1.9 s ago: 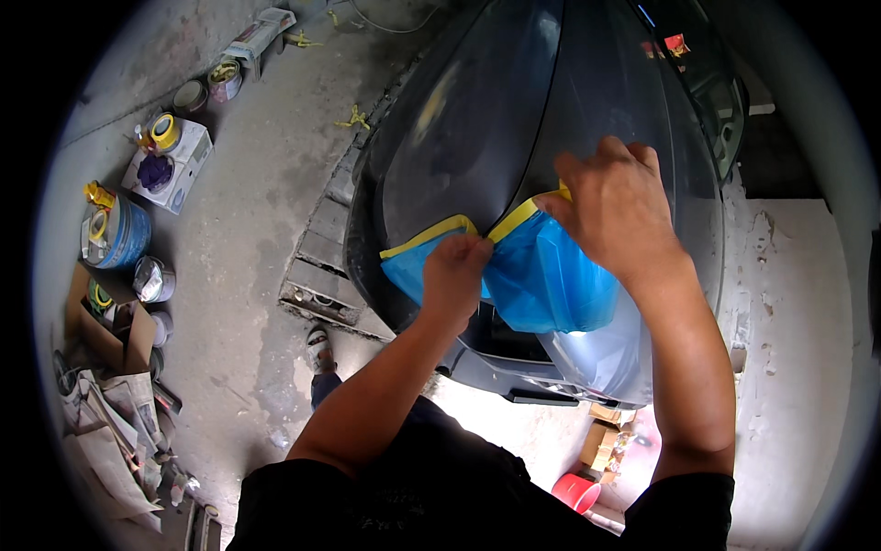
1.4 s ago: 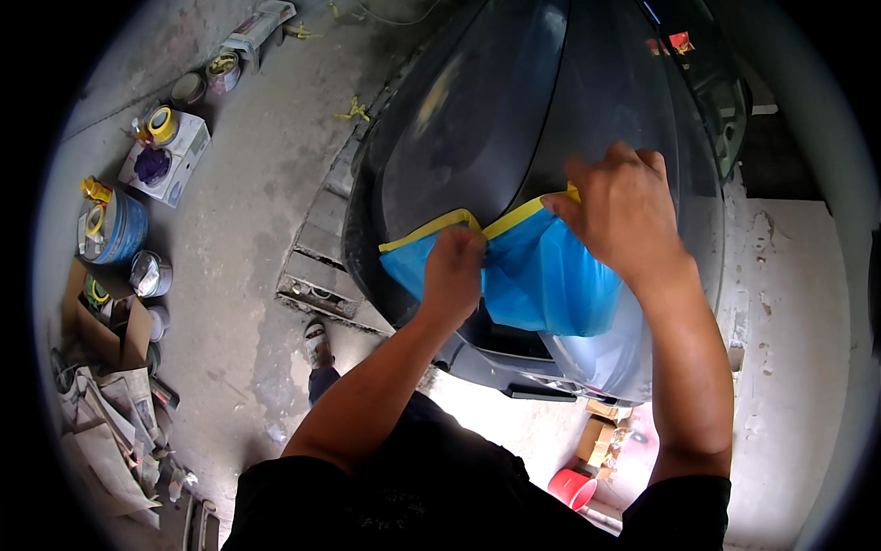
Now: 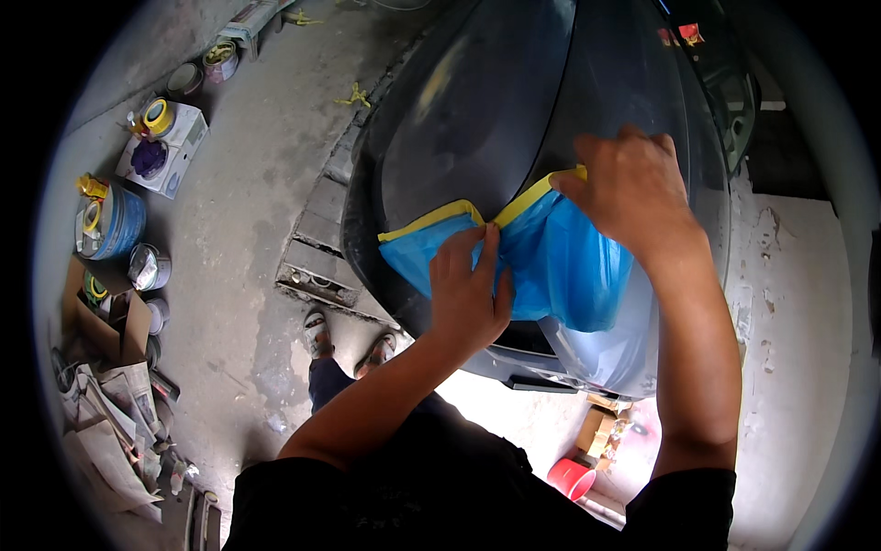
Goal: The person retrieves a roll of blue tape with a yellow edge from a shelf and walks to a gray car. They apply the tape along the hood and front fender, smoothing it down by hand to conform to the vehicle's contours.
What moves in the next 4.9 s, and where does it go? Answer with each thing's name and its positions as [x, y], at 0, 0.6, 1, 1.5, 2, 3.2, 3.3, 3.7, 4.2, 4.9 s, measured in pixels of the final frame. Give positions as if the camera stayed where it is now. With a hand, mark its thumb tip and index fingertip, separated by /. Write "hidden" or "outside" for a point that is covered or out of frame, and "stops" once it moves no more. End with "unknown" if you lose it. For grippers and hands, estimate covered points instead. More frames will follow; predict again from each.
blue masking film roll with yellow tape edge: [597, 262] [595, 256] [593, 252] [593, 245] [582, 252] [584, 254] [585, 249] [603, 197] [627, 175] [636, 155]
left hand: [499, 270]/[493, 227] [519, 271]/[508, 216] [520, 268]/[510, 212] [521, 270]/[509, 211] [491, 275]/[490, 218] [563, 172]/[603, 174] [560, 173]/[600, 183] [581, 192]/[610, 198] [583, 130]/[617, 115] [560, 108]/[621, 108]
right hand: [564, 178]/[590, 168] [563, 174]/[586, 165] [557, 171]/[582, 165] [553, 167]/[575, 157] [561, 168]/[559, 161] [577, 154]/[594, 128] [588, 156]/[600, 131] [609, 206]/[658, 193] [457, 200]/[512, 211] [459, 209]/[510, 211]

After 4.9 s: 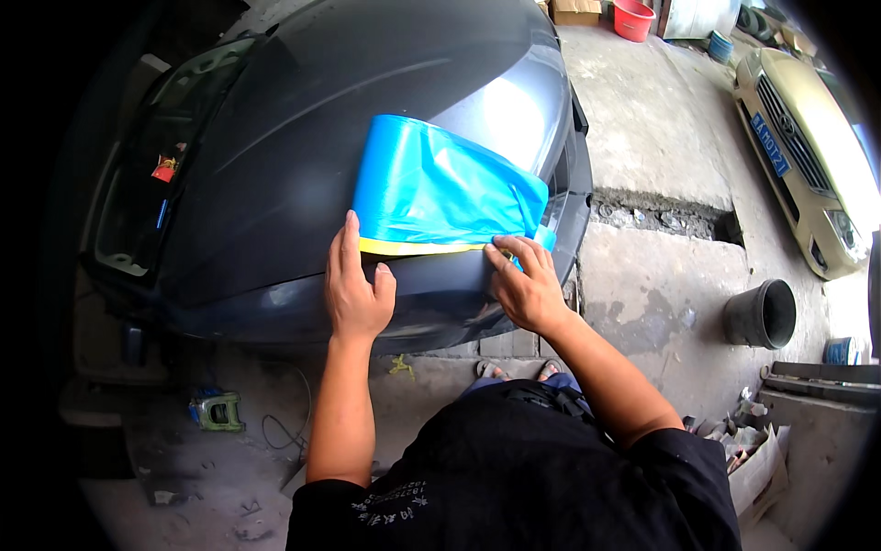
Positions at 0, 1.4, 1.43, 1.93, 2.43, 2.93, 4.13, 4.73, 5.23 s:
blue masking film roll with yellow tape edge: [381, 180] [370, 189] [369, 190] [368, 189] [371, 188] [372, 190] [371, 190] [289, 215] [257, 230]
left hand: [390, 257]/[354, 217] [394, 245]/[352, 232] [394, 245]/[353, 232] [396, 244]/[355, 231] [396, 244]/[355, 230] [398, 247]/[358, 231] [394, 258]/[361, 231] [301, 251]/[271, 243] [258, 272]/[242, 249]
right hand: [501, 278]/[488, 248] [487, 276]/[470, 247] [489, 275]/[471, 247] [457, 245]/[475, 237] [464, 236]/[475, 234] [483, 245]/[496, 237] [430, 295]/[414, 266] [432, 293]/[420, 269] [435, 289]/[420, 267]

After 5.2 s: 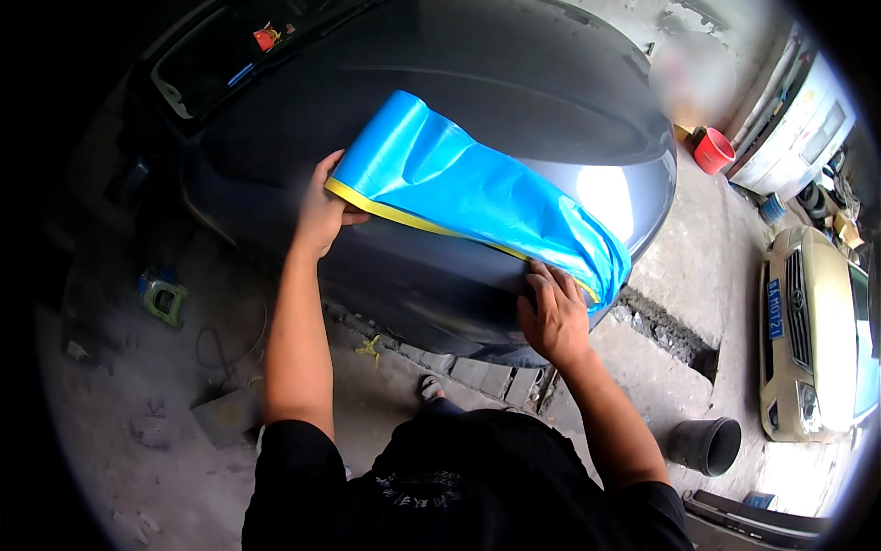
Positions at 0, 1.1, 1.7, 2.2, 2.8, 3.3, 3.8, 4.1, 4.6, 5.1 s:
blue masking film roll with yellow tape edge: [377, 146] [363, 142] [357, 145] [364, 136] [361, 141] [364, 142] [367, 143] [367, 144] [365, 143] [293, 145]
left hand: [352, 186]/[346, 153] [364, 194]/[327, 158] [359, 196]/[328, 162] [371, 187]/[333, 158] [372, 194]/[335, 169] [377, 196]/[340, 169] [377, 198]/[339, 169] [382, 200]/[340, 171] [354, 206]/[339, 171] [289, 180]/[266, 166]
right hand: [527, 299]/[532, 275] [533, 300]/[536, 277] [535, 298]/[538, 275] [536, 299]/[538, 274] [525, 301]/[530, 275] [468, 282]/[470, 255] [411, 266]/[406, 238] [393, 257]/[386, 230] [387, 248]/[380, 230] [390, 248]/[382, 231]

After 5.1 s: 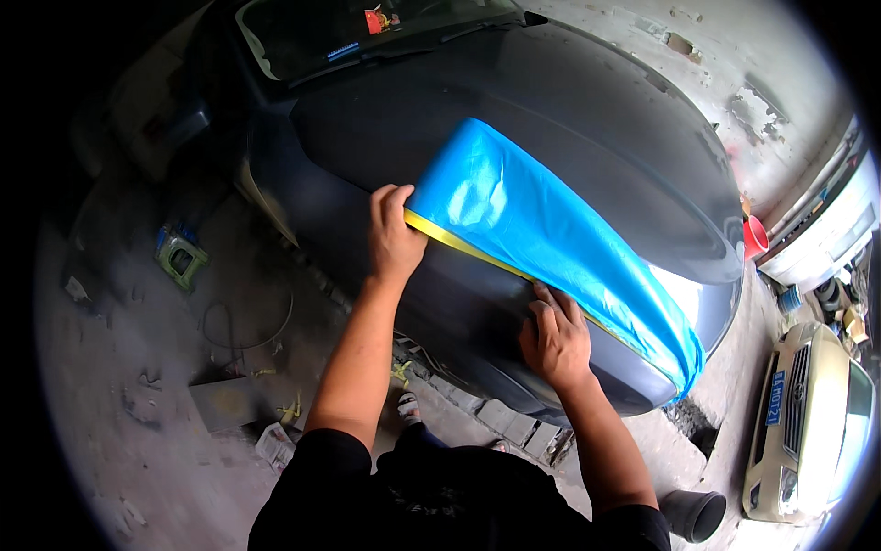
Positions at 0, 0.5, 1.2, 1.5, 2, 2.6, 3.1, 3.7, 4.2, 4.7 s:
blue masking film roll with yellow tape edge: [446, 172] [405, 161] [382, 138] [378, 130] [374, 141] [383, 141] [385, 139] [388, 140] [396, 144] [382, 143]
left hand: [425, 209]/[408, 185] [374, 196]/[378, 152] [385, 187]/[349, 149] [382, 185]/[346, 146] [380, 194]/[347, 158] [393, 195]/[364, 166] [397, 195]/[370, 163] [399, 198]/[372, 164] [406, 201]/[377, 169] [373, 199]/[356, 163]
right hand: [533, 322]/[536, 306] [555, 325]/[551, 313] [547, 321]/[544, 310] [546, 321]/[544, 310] [545, 320]/[542, 308] [536, 321]/[537, 301] [498, 304]/[501, 280] [442, 269]/[438, 247] [403, 244]/[398, 219] [398, 239]/[395, 220]

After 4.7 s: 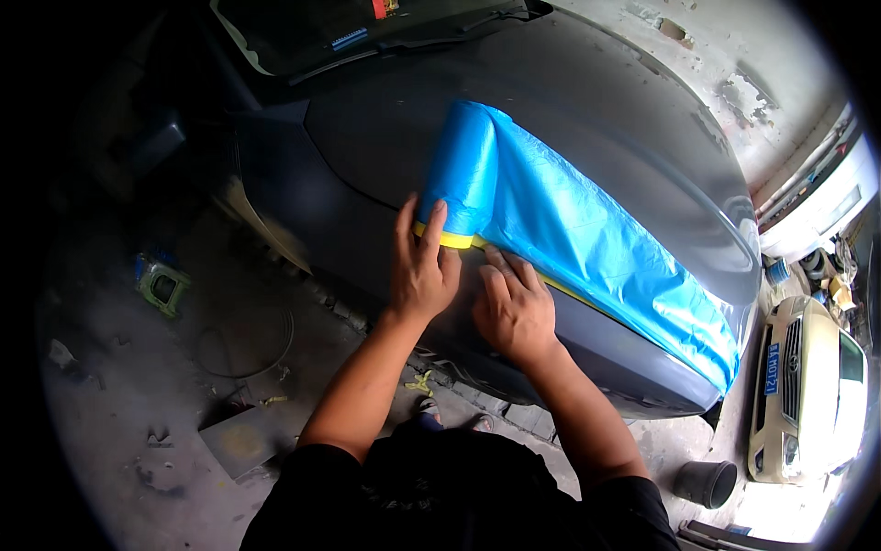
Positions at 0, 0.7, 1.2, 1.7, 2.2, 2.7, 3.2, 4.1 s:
blue masking film roll with yellow tape edge: [463, 172] [353, 133] [360, 129] [332, 124] [322, 132] [301, 135] [322, 133] [334, 121]
left hand: [448, 241]/[438, 201] [337, 179]/[329, 138] [346, 172]/[316, 148] [341, 175]/[296, 151] [333, 179]/[297, 155] [319, 179]/[279, 156] [342, 175]/[305, 158] [357, 173]/[311, 145]
right hand: [487, 290]/[486, 270] [506, 295]/[503, 278] [507, 293]/[503, 279] [502, 288]/[496, 273] [504, 289]/[497, 274] [507, 291]/[502, 274] [510, 289]/[504, 272] [427, 262]/[419, 238]

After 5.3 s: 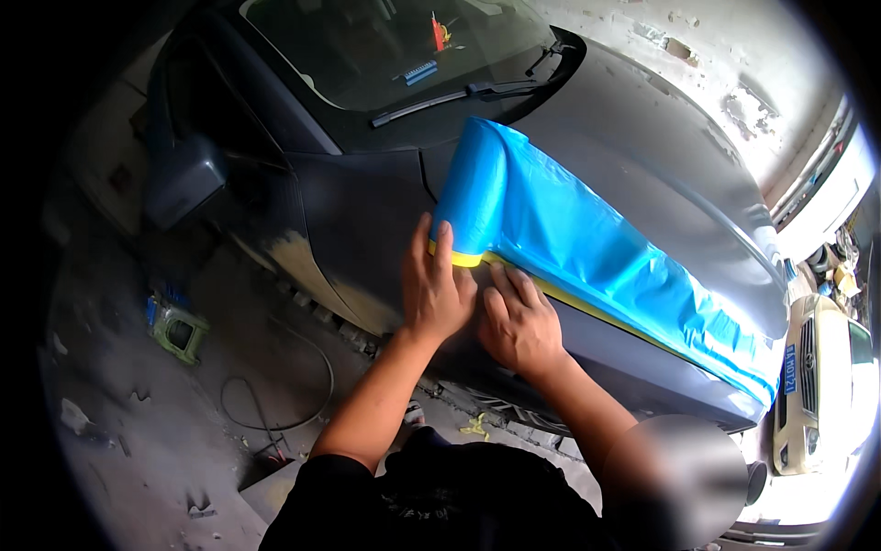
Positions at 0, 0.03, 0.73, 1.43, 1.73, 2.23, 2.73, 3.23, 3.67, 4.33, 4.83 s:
blue masking film roll with yellow tape edge: [471, 190] [472, 189] [468, 151] [466, 150] [461, 148] [473, 148] [473, 149] [473, 149] [475, 148] [458, 132] [449, 127]
left hand: [465, 265]/[444, 222] [461, 261]/[445, 219] [430, 188]/[428, 160] [445, 202]/[415, 151] [445, 203]/[420, 162] [454, 203]/[436, 168] [455, 204]/[437, 171] [455, 205]/[441, 170] [456, 205]/[447, 173] [450, 182]/[445, 143] [443, 177]/[443, 148]
right hand: [491, 308]/[492, 292] [490, 307]/[491, 290] [500, 306]/[498, 291] [494, 304]/[495, 294] [487, 301]/[489, 291] [469, 287]/[473, 275] [499, 260]/[513, 265] [510, 269]/[520, 273] [474, 239]/[494, 246] [474, 228]/[493, 232] [480, 228]/[498, 231]

